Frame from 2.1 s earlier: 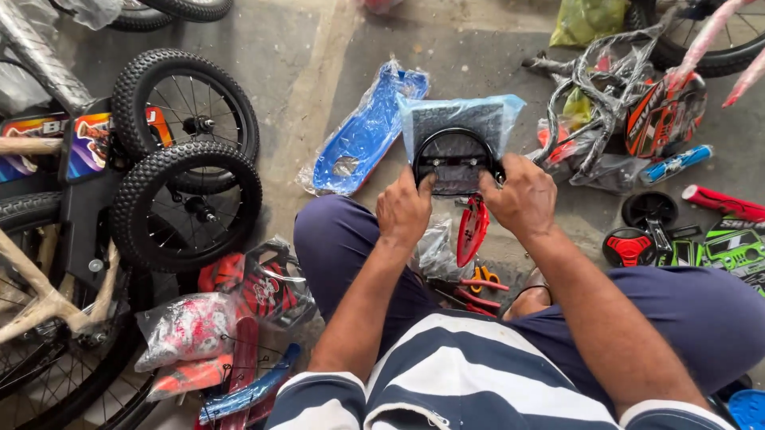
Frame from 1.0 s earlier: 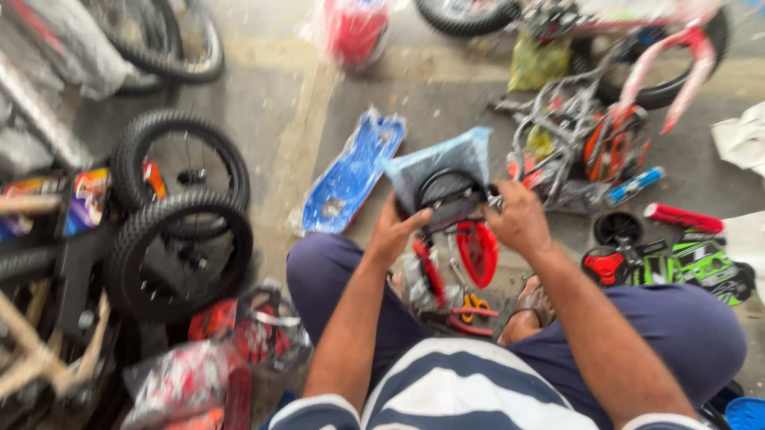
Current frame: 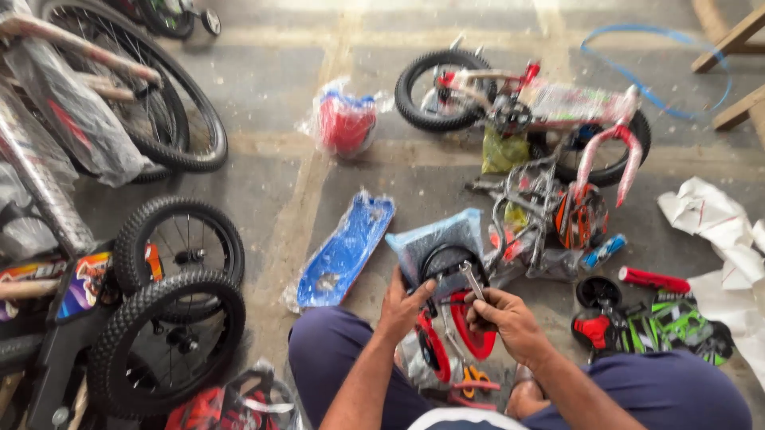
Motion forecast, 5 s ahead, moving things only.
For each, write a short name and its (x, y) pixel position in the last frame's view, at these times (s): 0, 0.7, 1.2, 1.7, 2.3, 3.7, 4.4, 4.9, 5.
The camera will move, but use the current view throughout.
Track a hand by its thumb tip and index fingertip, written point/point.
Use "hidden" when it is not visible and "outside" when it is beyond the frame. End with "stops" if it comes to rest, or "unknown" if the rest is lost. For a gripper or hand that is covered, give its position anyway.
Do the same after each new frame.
plastic-wrapped bicycle seat with black hoop and red guards: (445, 268) (456, 267) (456, 271) (469, 261) (449, 264) (440, 259) (437, 271) stops
small silver wrench: (476, 288) (455, 309) (472, 285) (467, 292) (461, 302) hidden hidden hidden (480, 246)
left hand: (433, 279)/(416, 255) (441, 288)/(422, 265) (445, 294)/(428, 270) (445, 303)/(429, 271) (441, 295)/(419, 267) (429, 285)/(408, 287) (451, 261)/(423, 226) (455, 256)/(423, 226) (456, 255)/(423, 227)
right hand: (480, 295)/(469, 292) (460, 310)/(451, 315) (477, 286)/(477, 280) (423, 300)/(411, 292) (464, 329)/(460, 321) (469, 270)/(479, 268) (463, 268)/(468, 263) (467, 260)/(471, 254) (480, 254)/(479, 247)

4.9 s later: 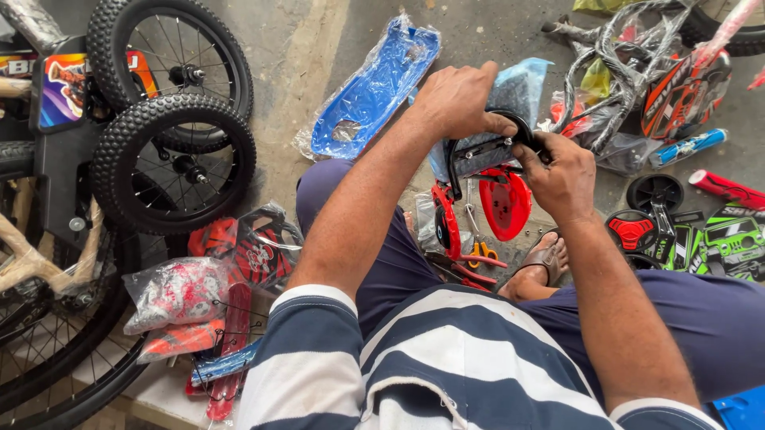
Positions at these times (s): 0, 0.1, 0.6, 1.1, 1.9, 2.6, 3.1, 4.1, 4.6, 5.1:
small silver wrench: hidden (551, 129) (511, 176) (494, 165) (494, 158) (517, 151) (533, 146) (525, 149) (504, 185) (526, 152)
left hand: (514, 135)/(482, 87) (515, 134)/(482, 88) (519, 124)/(483, 88) (518, 127)/(482, 89) (517, 125)/(481, 89) (521, 127)/(483, 92) (517, 133)/(480, 101) stops
right hand: (527, 144)/(533, 136) (547, 140)/(548, 130) (525, 182)/(521, 172) (498, 164)/(498, 169) (506, 159)/(511, 160) (524, 159)/(527, 154) (547, 146)/(550, 142) (556, 151)/(542, 139) (513, 183)/(507, 182) (547, 154)/(542, 151)

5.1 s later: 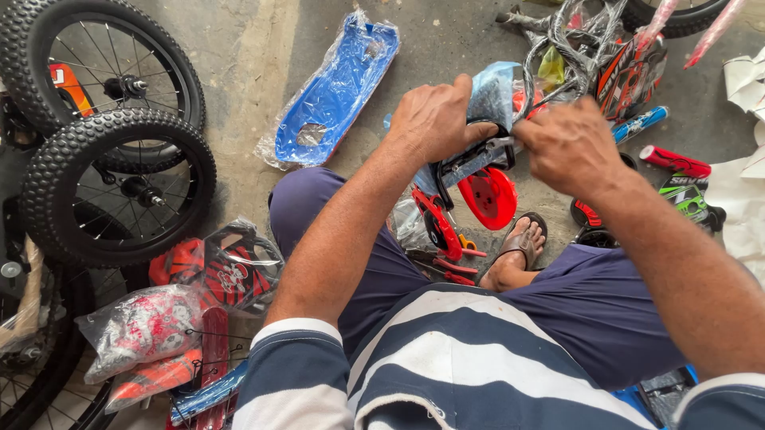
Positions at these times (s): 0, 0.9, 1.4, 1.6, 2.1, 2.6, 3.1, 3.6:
small silver wrench: (507, 141) (499, 162) (507, 142) (507, 159) (509, 146) (486, 183) (504, 148) (506, 160)
right hand: (528, 141)/(522, 139) (505, 160)/(503, 162) (523, 143)/(524, 136) (506, 159)/(505, 161) (522, 147)/(521, 143) (491, 174)/(483, 175) (519, 149)/(518, 144) (502, 168)/(501, 167)

